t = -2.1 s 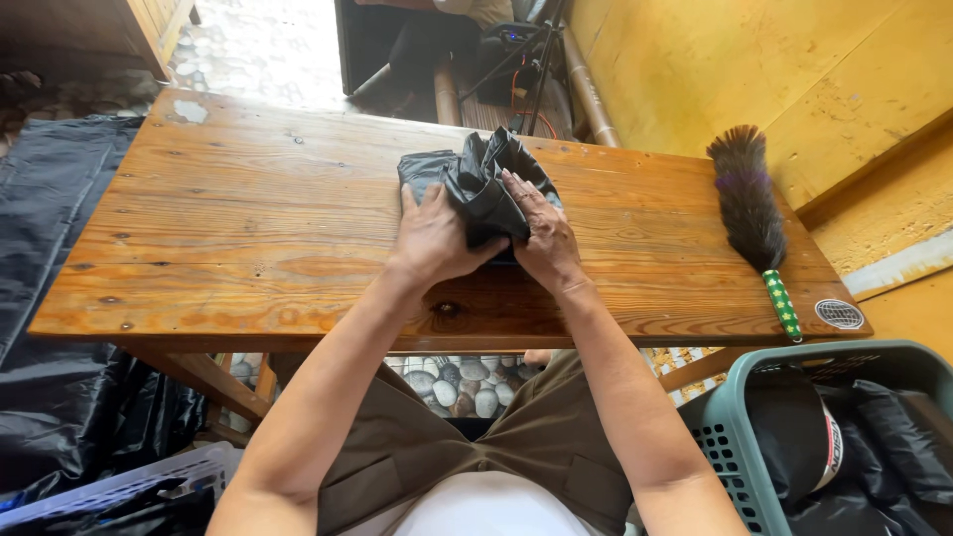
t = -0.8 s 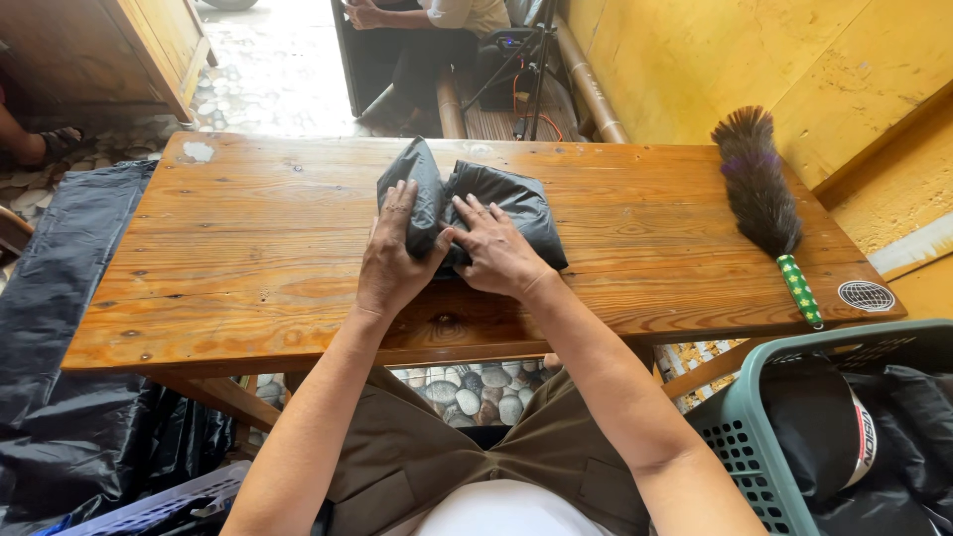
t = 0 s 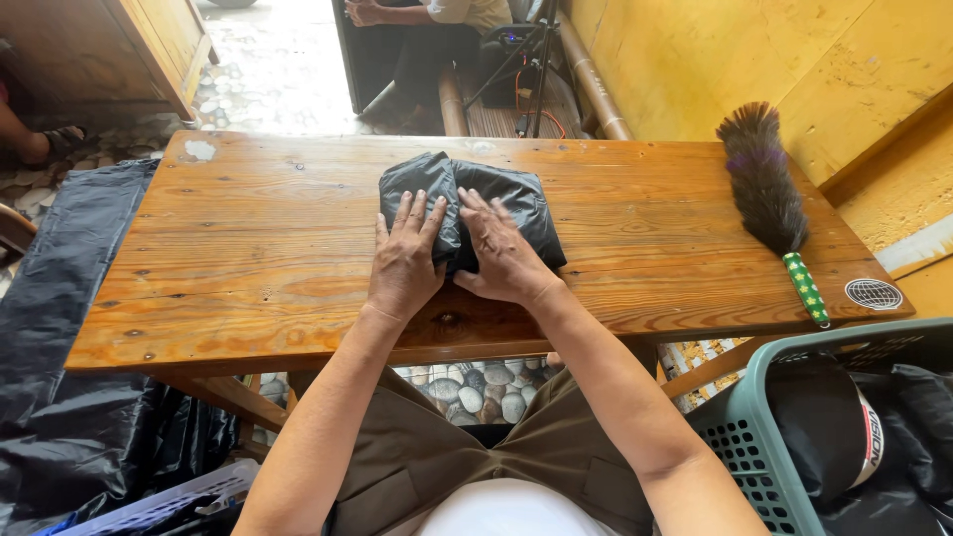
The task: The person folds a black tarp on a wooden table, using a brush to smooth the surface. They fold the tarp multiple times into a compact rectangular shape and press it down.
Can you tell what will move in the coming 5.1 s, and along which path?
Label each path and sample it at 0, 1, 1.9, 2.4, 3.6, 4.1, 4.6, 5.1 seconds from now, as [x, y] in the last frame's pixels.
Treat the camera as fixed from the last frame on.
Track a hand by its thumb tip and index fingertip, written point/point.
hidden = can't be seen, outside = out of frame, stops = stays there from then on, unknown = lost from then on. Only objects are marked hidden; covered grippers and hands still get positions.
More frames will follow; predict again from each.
black tarp: [469, 216] [468, 215] [463, 211] [463, 212] [532, 216] [527, 214] [522, 219] [527, 223]
feather duster with green handle: [771, 208] [771, 208] [771, 208] [771, 208] [771, 208] [771, 208] [771, 202] [722, 158]
left hand: [442, 263]/[445, 199] [459, 272]/[453, 209] [465, 269]/[445, 208] [428, 253]/[427, 191] [402, 226]/[379, 176] [403, 224]/[372, 180] [388, 226]/[359, 182] [388, 229]/[358, 184]
right hand: [454, 279]/[457, 214] [486, 270]/[456, 241] [462, 265]/[457, 213] [485, 270]/[458, 225] [403, 163]/[413, 153] [396, 165]/[388, 174] [739, 198]/[813, 210] [722, 209]/[724, 220]

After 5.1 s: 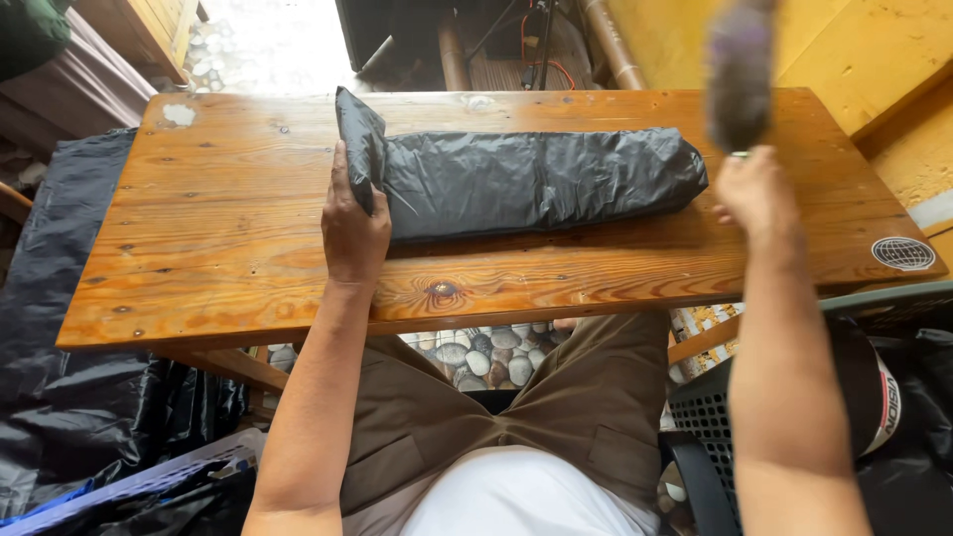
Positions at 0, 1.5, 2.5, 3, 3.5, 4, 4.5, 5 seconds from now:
feather duster with green handle: [740, 101] [436, 291] [767, 139] stops
left hand: [373, 192]/[336, 143] [376, 199]/[343, 146] [378, 200]/[344, 148] [372, 198]/[346, 146] [399, 214]/[346, 144] [395, 222]/[390, 162] [422, 243]/[410, 176] [422, 178]/[419, 152]
right hand: [738, 160]/[739, 173] [495, 402]/[465, 363] [741, 198]/[754, 175] [417, 148]/[417, 123] [365, 141]/[367, 159] [399, 140]/[416, 120] [419, 182]/[425, 155] [430, 184]/[430, 165]

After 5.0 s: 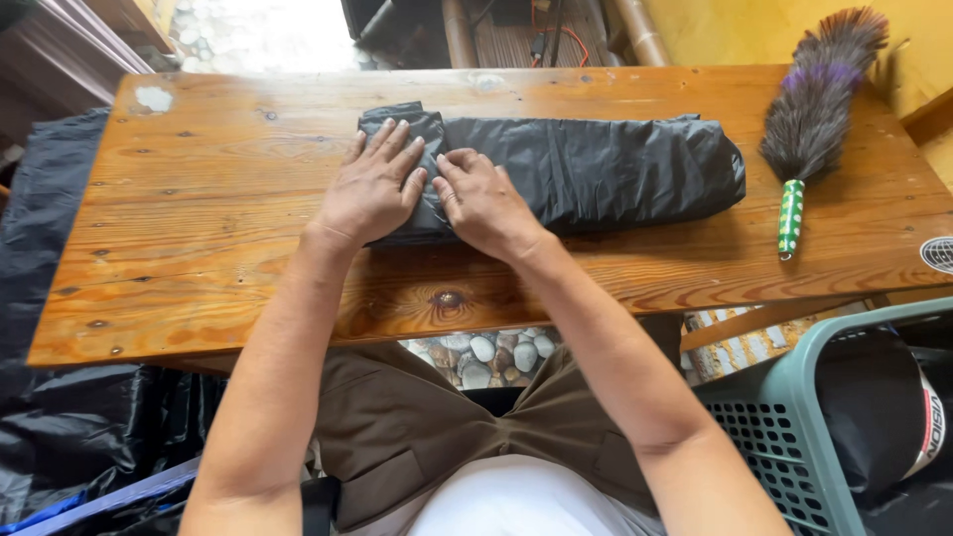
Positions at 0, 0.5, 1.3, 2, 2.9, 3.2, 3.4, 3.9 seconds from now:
black tarp: [551, 174] [548, 178] [536, 183] [525, 185] [532, 178] [538, 172] [534, 172] [557, 153]
left hand: [426, 173]/[422, 142] [430, 189]/[425, 165] [472, 204]/[469, 163] [473, 206]/[470, 165] [473, 200]/[470, 160] [473, 199]/[468, 158] [476, 196]/[469, 158] [476, 194]/[470, 150]
right hand: [435, 181]/[435, 158] [484, 182]/[493, 144] [604, 153]/[618, 124] [644, 142]/[653, 126] [662, 225]/[642, 225] [639, 207]/[646, 218] [598, 202]/[610, 214] [562, 195]/[591, 182]

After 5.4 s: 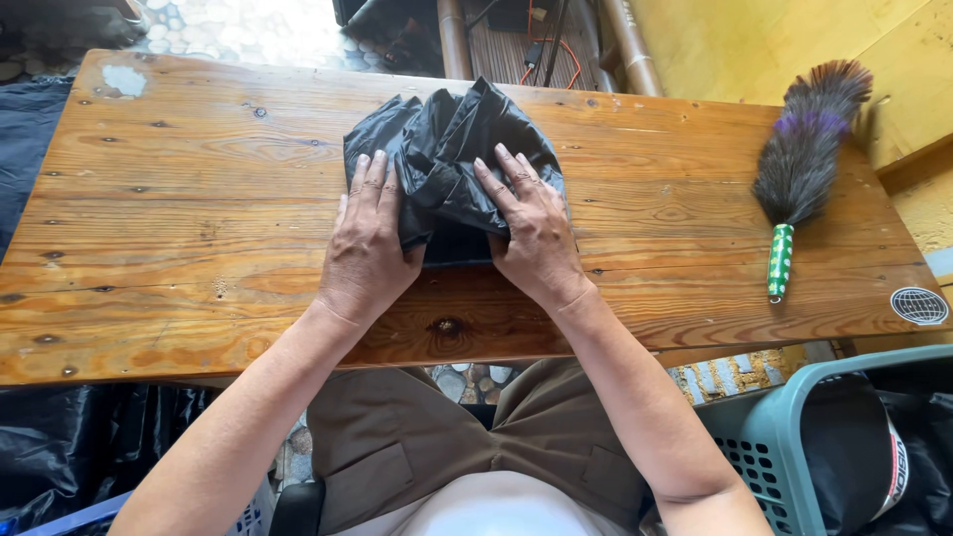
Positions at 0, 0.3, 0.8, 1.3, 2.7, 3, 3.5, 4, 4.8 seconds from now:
black tarp: [454, 176] [456, 176] [457, 179] [457, 183] [456, 186] [461, 189] [462, 195] [460, 198] [466, 187]
left hand: [415, 244]/[398, 163] [410, 240]/[394, 160] [391, 216]/[370, 141] [420, 250]/[407, 155] [450, 241]/[426, 183] [448, 243]/[427, 184] [448, 249]/[432, 188] [458, 261]/[430, 192] [465, 265]/[448, 181]
right hand: [495, 233]/[475, 164] [472, 224]/[441, 145] [474, 241]/[428, 181] [441, 262]/[419, 199] [466, 139]/[461, 108] [504, 98]/[495, 115] [467, 112]/[470, 129] [456, 121]/[458, 111] [559, 261]/[566, 200]

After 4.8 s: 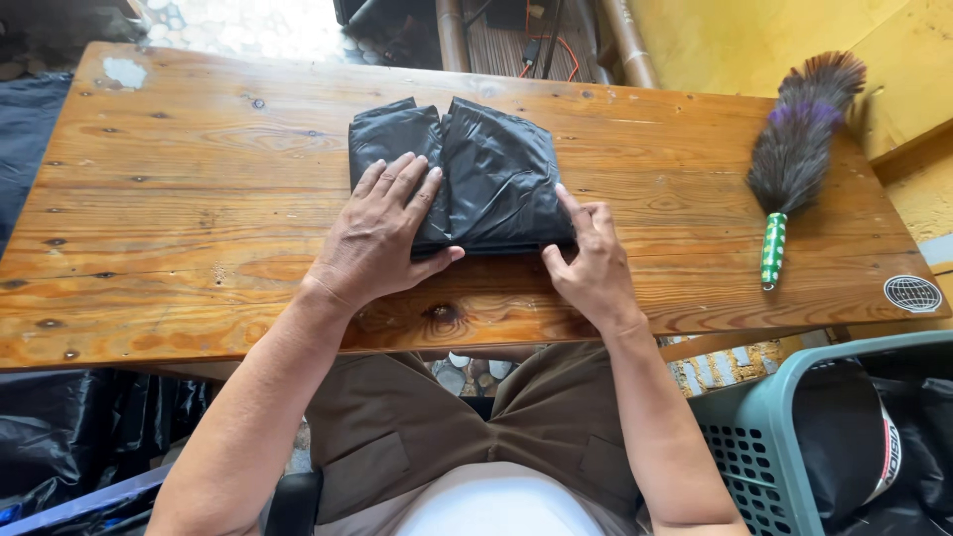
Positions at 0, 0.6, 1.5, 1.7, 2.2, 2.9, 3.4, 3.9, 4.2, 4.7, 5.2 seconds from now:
left hand: [458, 255]/[440, 173] [463, 250]/[466, 199] [464, 250]/[464, 206] [462, 252]/[462, 206] [470, 264]/[450, 188] [410, 263]/[402, 181] [380, 260]/[394, 220] [446, 185]/[426, 151] [441, 197]/[477, 170] [439, 188]/[466, 144] [464, 261]/[430, 162]
right hand: [551, 252]/[557, 191] [564, 241]/[553, 186] [473, 155]/[478, 110] [455, 166]/[459, 127] [457, 175]/[457, 138] [436, 191]/[426, 153] [436, 193]/[424, 158] [445, 181]/[441, 129] [478, 163]/[481, 116] [468, 167]/[478, 128] [456, 182]/[457, 146]

